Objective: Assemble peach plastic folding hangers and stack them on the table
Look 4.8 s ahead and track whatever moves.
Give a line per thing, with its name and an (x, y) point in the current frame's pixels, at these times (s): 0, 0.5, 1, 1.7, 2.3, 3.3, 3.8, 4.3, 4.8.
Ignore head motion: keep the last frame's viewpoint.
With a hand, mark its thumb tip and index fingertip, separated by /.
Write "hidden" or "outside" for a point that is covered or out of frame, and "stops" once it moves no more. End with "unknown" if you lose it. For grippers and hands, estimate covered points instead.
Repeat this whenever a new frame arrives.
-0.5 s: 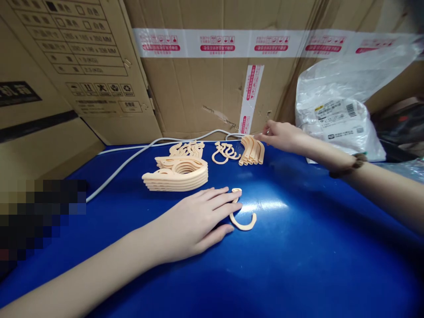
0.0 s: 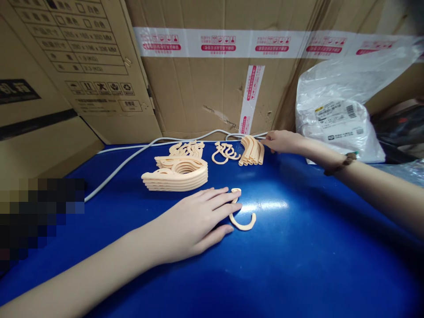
peach plastic hanger hook: (235, 220) (235, 220) (235, 227) (239, 178) (269, 154) (257, 185) stops
curved peach hanger arm: (262, 149) (265, 153) (264, 210) (260, 217) (224, 204) (223, 214) (224, 210) (229, 215) (232, 214)
right hand: (257, 142)/(266, 148) (261, 151)/(268, 153) (261, 203)/(275, 211) (243, 185)/(246, 186) (260, 167)/(260, 173) (248, 195)/(254, 189) (250, 194)/(244, 174) (251, 195)/(243, 173) (250, 194)/(245, 177)

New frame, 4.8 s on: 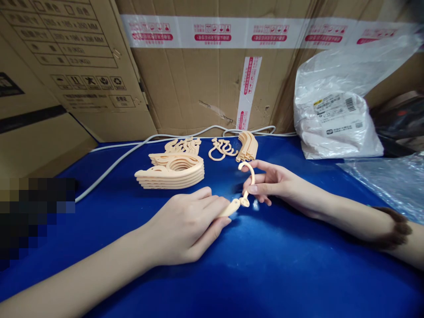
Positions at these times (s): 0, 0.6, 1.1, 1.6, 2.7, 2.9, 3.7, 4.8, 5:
left hand: (227, 219)/(226, 219) (227, 216)/(226, 214) (228, 216)/(228, 211) (228, 217)/(229, 212) (229, 215)/(231, 203) (226, 214)/(231, 201) (226, 214)/(229, 203) (229, 219)/(226, 214) (231, 221)/(225, 214)
right hand: (245, 190)/(241, 173) (245, 190)/(245, 175) (246, 192)/(243, 175) (246, 190)/(242, 174) (245, 191)/(238, 172) (245, 192)/(238, 172) (243, 193)/(240, 174) (247, 188)/(233, 170) (248, 188)/(234, 170)

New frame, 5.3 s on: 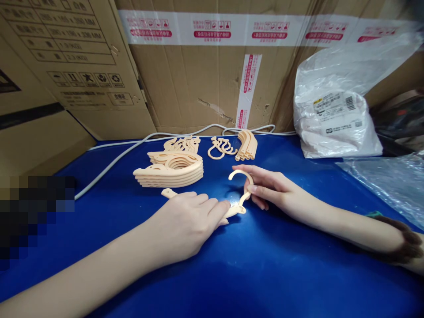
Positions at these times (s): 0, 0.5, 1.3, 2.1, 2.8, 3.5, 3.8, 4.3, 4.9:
peach plastic hanger hook: (250, 183) (253, 177) (245, 176) (238, 174) (228, 170) (236, 173) stops
curved peach hanger arm: (230, 212) (226, 209) (213, 222) (207, 223) (203, 216) (206, 217) (207, 220) (206, 222) (205, 224)
curved peach hanger arm: (254, 144) (254, 144) (254, 143) (270, 158) (255, 193) (248, 196) (249, 196) (247, 196) (246, 199)
left hand: (228, 219)/(224, 211) (227, 214)/(237, 205) (247, 195)/(241, 200) (240, 190)/(238, 196) (230, 179)/(233, 191) (236, 183)/(246, 188) (241, 187)/(246, 192) (239, 187)/(241, 191) (238, 191)/(237, 194)
right hand: (245, 188)/(231, 172) (246, 173)/(239, 165) (249, 140)/(256, 143) (259, 143)/(257, 155) (249, 200)/(248, 201) (245, 201)/(240, 201) (246, 198)/(242, 197) (248, 199)/(245, 197) (249, 202)/(244, 198)

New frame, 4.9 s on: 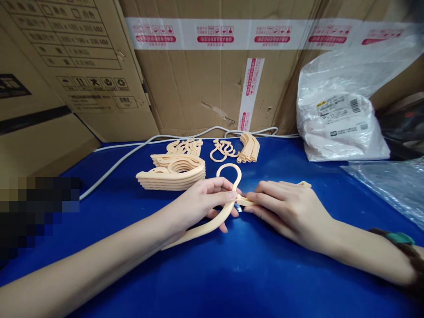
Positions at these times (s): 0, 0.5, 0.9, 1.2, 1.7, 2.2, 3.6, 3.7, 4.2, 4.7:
peach plastic hanger hook: (238, 176) (239, 175) (241, 176) (243, 177) (249, 182) (251, 183) (241, 176) stops
curved peach hanger arm: (207, 228) (207, 228) (208, 227) (210, 228) (210, 229) (211, 230) (213, 230) (213, 230) (212, 230) (217, 230)
curved peach hanger arm: (249, 203) (248, 205) (248, 206) (250, 207) (256, 212) (257, 212) (245, 173) stops
left hand: (241, 195)/(240, 198) (241, 195)/(241, 198) (244, 197)/(241, 200) (244, 197)/(245, 198) (245, 202)/(253, 203) (247, 205)/(252, 205) (246, 208)/(248, 215) (246, 208)/(248, 215) (245, 208)/(248, 214) (248, 209)/(246, 220)
right hand: (252, 206)/(246, 202) (252, 209)/(248, 208) (253, 209)/(252, 213) (254, 212)/(254, 215) (255, 216)/(263, 222) (255, 215)/(265, 223) (256, 200)/(252, 191) (259, 199)/(251, 192) (257, 201)/(249, 191) (251, 212)/(241, 198)

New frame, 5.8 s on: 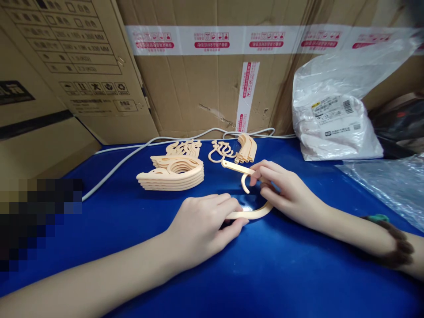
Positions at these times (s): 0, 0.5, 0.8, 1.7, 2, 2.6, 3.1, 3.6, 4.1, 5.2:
peach plastic hanger hook: (244, 179) (248, 184) (249, 186) (246, 182) (247, 181) (253, 178) (253, 179) (253, 181) (253, 179) (250, 180)
curved peach hanger arm: (249, 215) (251, 202) (251, 201) (238, 203) (239, 206) (241, 205) (242, 204) (242, 206) (246, 205) (240, 210)
curved peach hanger arm: (245, 170) (247, 175) (251, 178) (249, 177) (253, 175) (261, 170) (261, 170) (261, 174) (260, 170) (258, 170)
small peach hanger clip: hidden hidden hidden hidden hidden (171, 145) (171, 138) (232, 142) (221, 198) (224, 208)
left hand: (242, 218)/(240, 218) (235, 202)/(238, 202) (232, 201)/(236, 201) (234, 202)/(238, 197) (195, 132)/(195, 130) (178, 148)/(172, 147) (177, 138)/(170, 140) (223, 143)/(219, 143) (229, 196)/(219, 211) (232, 218)/(217, 218)
right hand: (265, 189)/(254, 190) (268, 184)/(255, 185) (269, 184)/(254, 180) (243, 208)/(243, 206) (245, 210)/(247, 210) (249, 210)/(244, 207) (249, 208)/(244, 206) (248, 211)/(245, 210) (248, 211)/(243, 206) (246, 215)/(239, 208)

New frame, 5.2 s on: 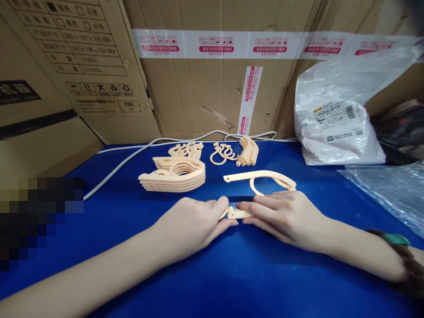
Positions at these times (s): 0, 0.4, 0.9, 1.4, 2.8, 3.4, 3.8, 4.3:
left hand: (234, 222)/(218, 221) (232, 217)/(216, 221) (233, 221)/(216, 222) (232, 220)/(218, 224) (225, 211)/(217, 225) (236, 228)/(216, 228) (228, 222)/(217, 225) (232, 222)/(215, 226)

